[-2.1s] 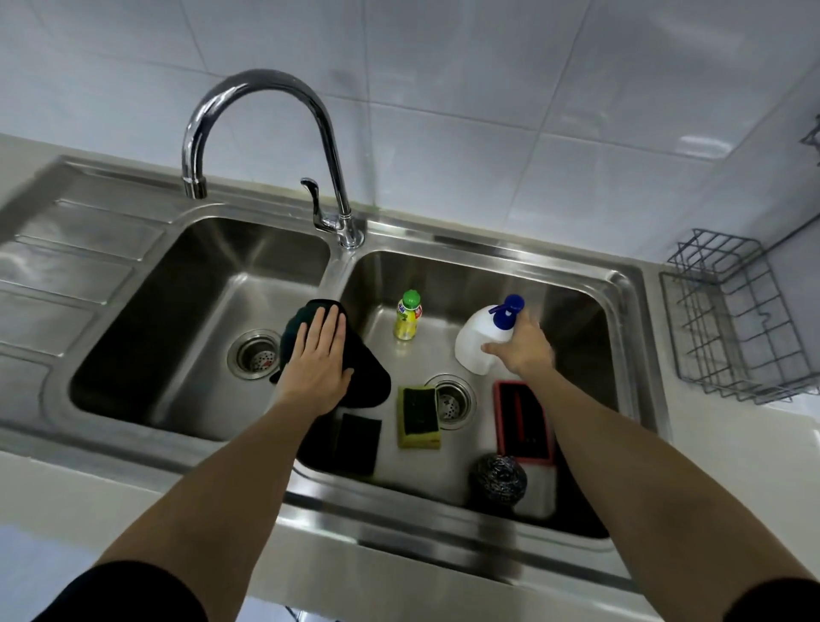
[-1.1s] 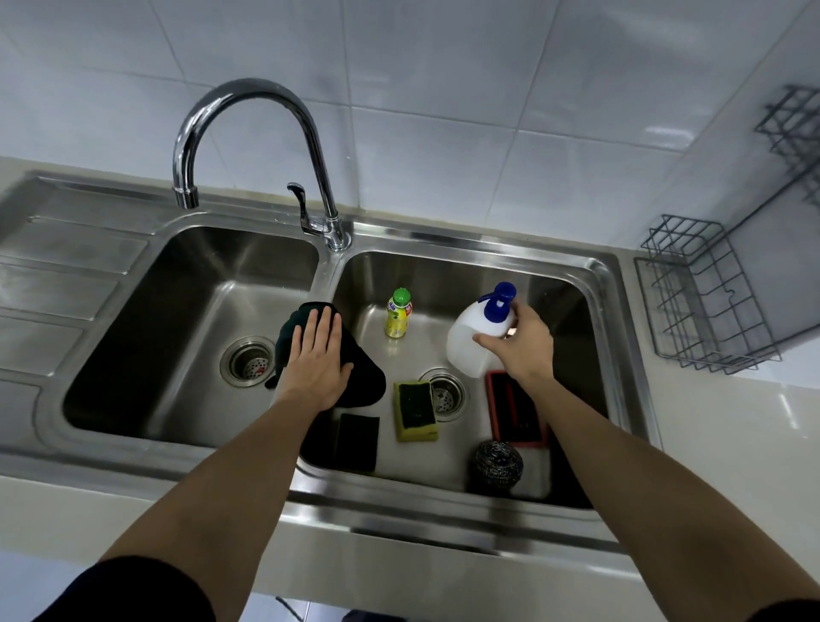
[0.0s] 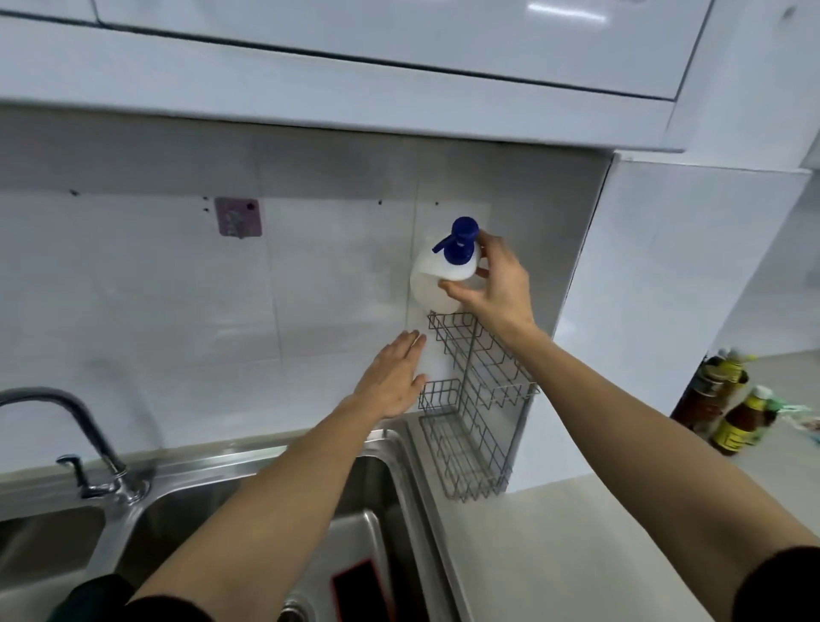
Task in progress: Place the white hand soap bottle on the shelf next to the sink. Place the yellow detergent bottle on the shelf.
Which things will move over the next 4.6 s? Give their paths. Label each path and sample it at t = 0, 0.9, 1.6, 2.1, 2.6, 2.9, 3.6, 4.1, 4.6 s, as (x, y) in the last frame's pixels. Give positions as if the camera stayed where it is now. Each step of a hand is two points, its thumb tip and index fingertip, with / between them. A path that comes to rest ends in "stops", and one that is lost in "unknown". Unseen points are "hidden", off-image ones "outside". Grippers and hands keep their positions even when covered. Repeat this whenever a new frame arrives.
white soap bottle with blue pump: (443, 269) (466, 289) (466, 291) (462, 285) stops
left hand: (427, 370)/(423, 328) (451, 373)/(453, 332) (464, 350)/(447, 330) (461, 349)/(445, 328) (459, 348)/(446, 328) (436, 362)/(425, 337) outside/(99, 579) outside/(94, 590) outside/(89, 589)
right hand: (439, 283)/(470, 235) (453, 267)/(488, 258) (461, 310)/(482, 297) (456, 302)/(480, 293) (457, 303)/(480, 293) (466, 308)/(483, 302) (232, 539)/(242, 516) (199, 572)/(228, 532) (197, 565)/(222, 537)

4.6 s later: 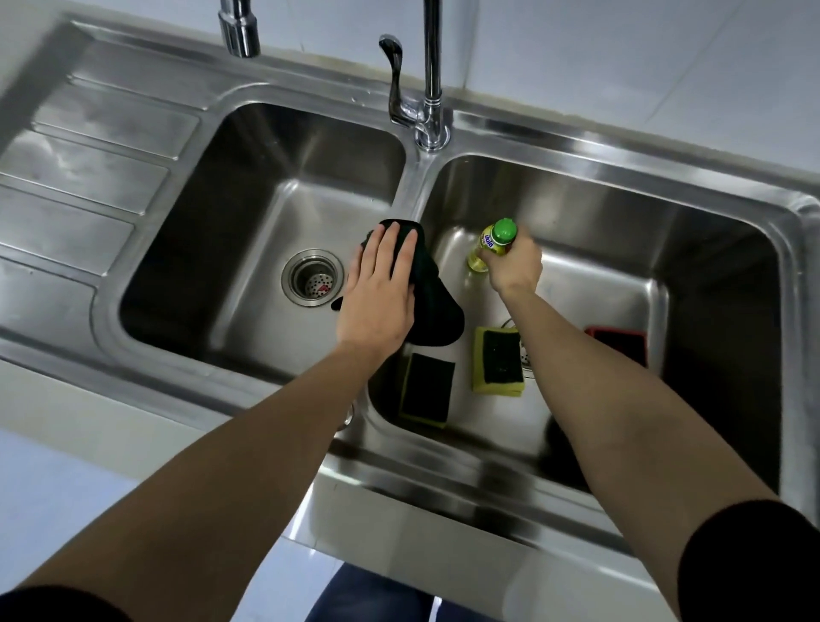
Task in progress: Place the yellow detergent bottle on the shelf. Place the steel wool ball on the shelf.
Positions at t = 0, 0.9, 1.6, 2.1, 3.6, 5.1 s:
yellow detergent bottle with green cap: (492, 245) outside hidden outside outside outside
steel wool ball: (557, 440) (557, 440) (557, 440) (557, 440) (557, 440) (729, 333)
left hand: (405, 281)/(405, 231) (713, 214)/(705, 145) outside outside (546, 274)/(543, 221) (527, 290)/(523, 227)
right hand: (479, 251)/(504, 234) outside unknown

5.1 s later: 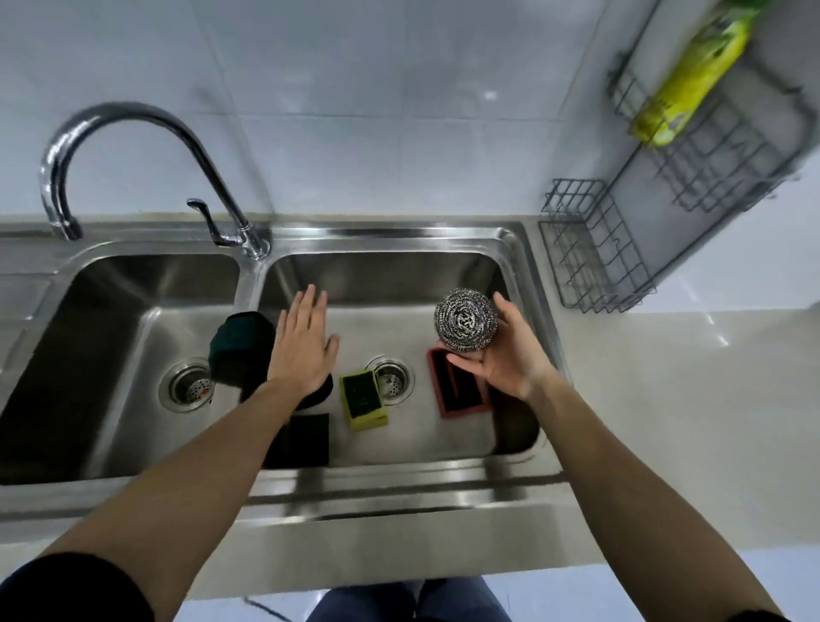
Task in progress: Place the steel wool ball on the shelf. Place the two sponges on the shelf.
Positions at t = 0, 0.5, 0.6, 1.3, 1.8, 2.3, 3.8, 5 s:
steel wool ball: (465, 319) (771, 70) (806, 65) (715, 161) (718, 162) (711, 158) hidden hidden
left hand: (335, 331)/(320, 291) (620, 184)/(621, 121) (674, 182)/(679, 113) (676, 206)/(694, 142) (709, 180)/(689, 129) (710, 175)/(684, 128) (259, 367)/(243, 326) (253, 372)/(237, 331)
right hand: (484, 301)/(456, 307) (782, 69)/(791, 59) (806, 62)/outside (754, 122)/(752, 137) (758, 150)/(745, 125) (744, 155)/(737, 124) (386, 385)/(381, 376) (360, 402)/(371, 399)

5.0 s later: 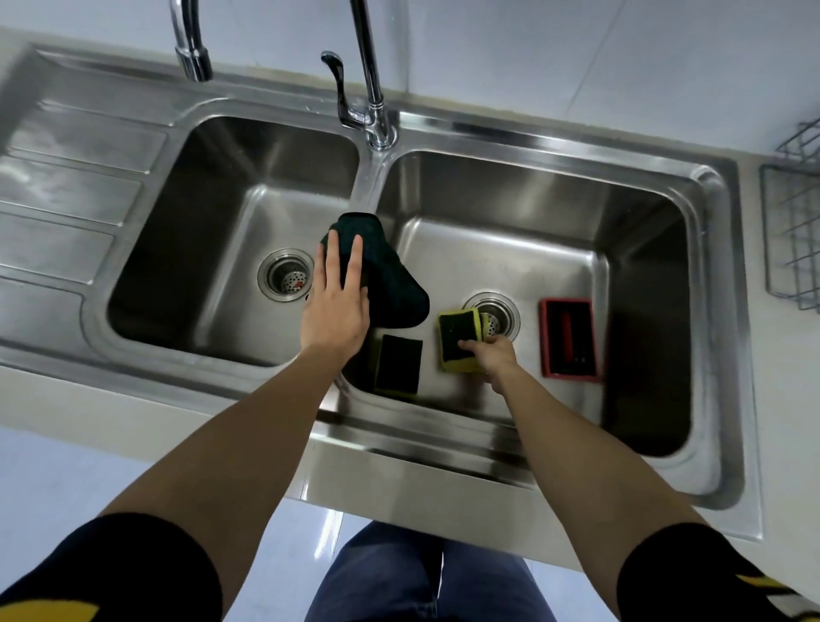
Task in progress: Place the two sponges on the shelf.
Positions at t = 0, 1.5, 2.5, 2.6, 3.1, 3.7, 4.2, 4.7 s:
yellow sponge with dark green pad: (460, 339) outside outside outside outside (814, 156) stops
left hand: (362, 287)/(353, 237) outside outside outside outside (494, 268)/(487, 224) (363, 290)/(356, 244) (360, 290)/(354, 242)
right hand: (459, 342)/(473, 343) outside outside outside outside (614, 292)/(610, 276) (412, 367)/(432, 376) (396, 379)/(414, 384)

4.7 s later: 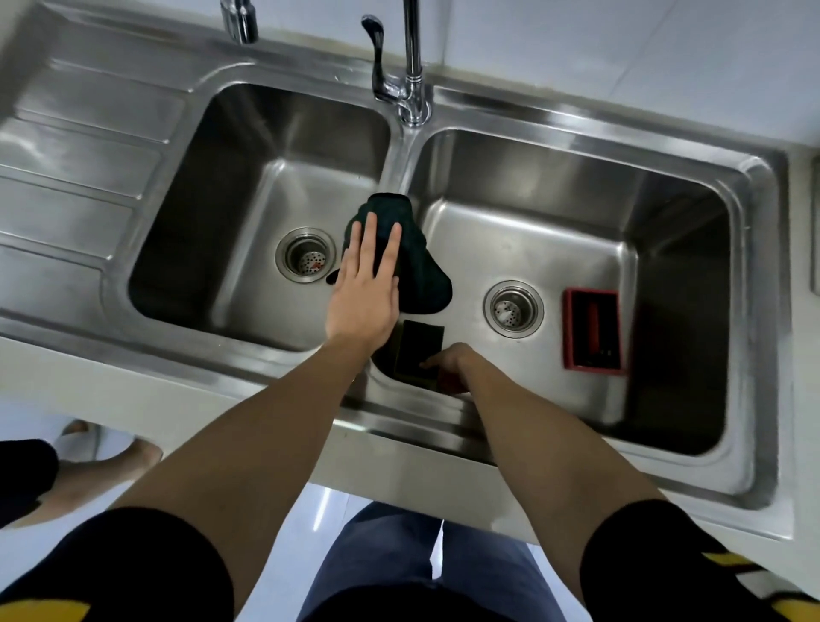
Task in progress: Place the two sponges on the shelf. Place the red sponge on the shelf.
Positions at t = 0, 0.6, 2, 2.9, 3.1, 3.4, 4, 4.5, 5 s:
yellow sponge with dark green pad: (419, 351) (469, 316) outside outside outside outside stops
red sponge with black top: (593, 330) (593, 330) (593, 330) (593, 330) (593, 330) (593, 330) (593, 330) (583, 335) (607, 282)
left hand: (392, 275)/(388, 225) (403, 267)/(399, 220) outside outside outside outside (411, 260)/(409, 208) (404, 253)/(398, 207) (412, 254)/(405, 206)
right hand: (418, 366)/(435, 371) (487, 341)/(503, 331) outside outside outside outside (612, 331)/(626, 316) (591, 347)/(600, 341) (619, 306)/(623, 294)

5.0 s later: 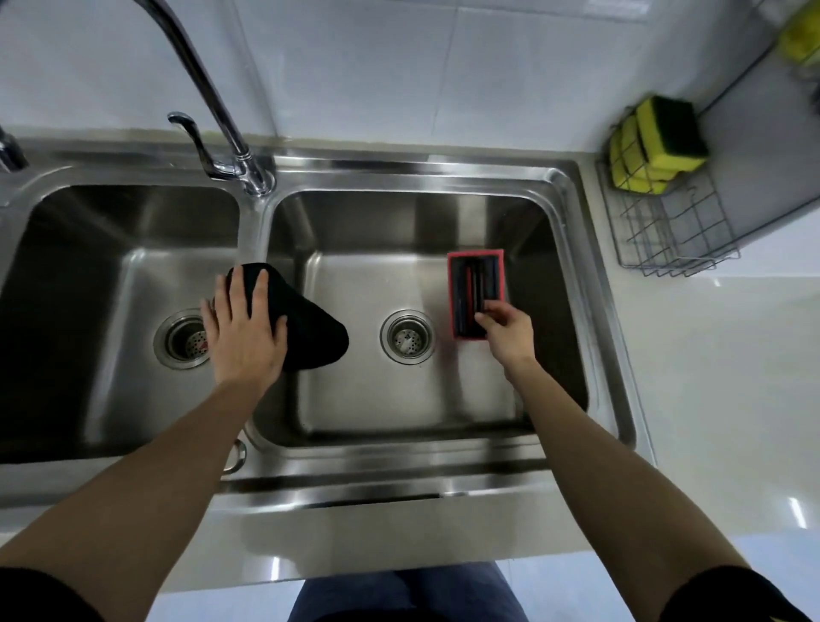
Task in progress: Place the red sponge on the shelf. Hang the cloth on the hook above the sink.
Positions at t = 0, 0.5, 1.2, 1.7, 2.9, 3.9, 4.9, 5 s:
red sponge with black top: (477, 294) (721, 190) (685, 226) (664, 217) (659, 226) stops
dark green cloth: (295, 323) (295, 323) (295, 323) (295, 323) (295, 323) (269, 310) (410, 246) (419, 231)
left hand: (285, 315)/(265, 273) (585, 239)/(573, 194) (677, 248)/(659, 206) (675, 250)/(658, 206) (529, 229)/(531, 201) (220, 310)/(224, 315) (405, 152)/(411, 152) (436, 154)/(439, 149)
right hand: (485, 314)/(488, 302) (759, 198)/(755, 189) (727, 196)/(723, 191) (705, 214)/(710, 198) (625, 234)/(621, 228) (278, 327)/(281, 286) (454, 308)/(457, 289) (493, 243)/(487, 230)

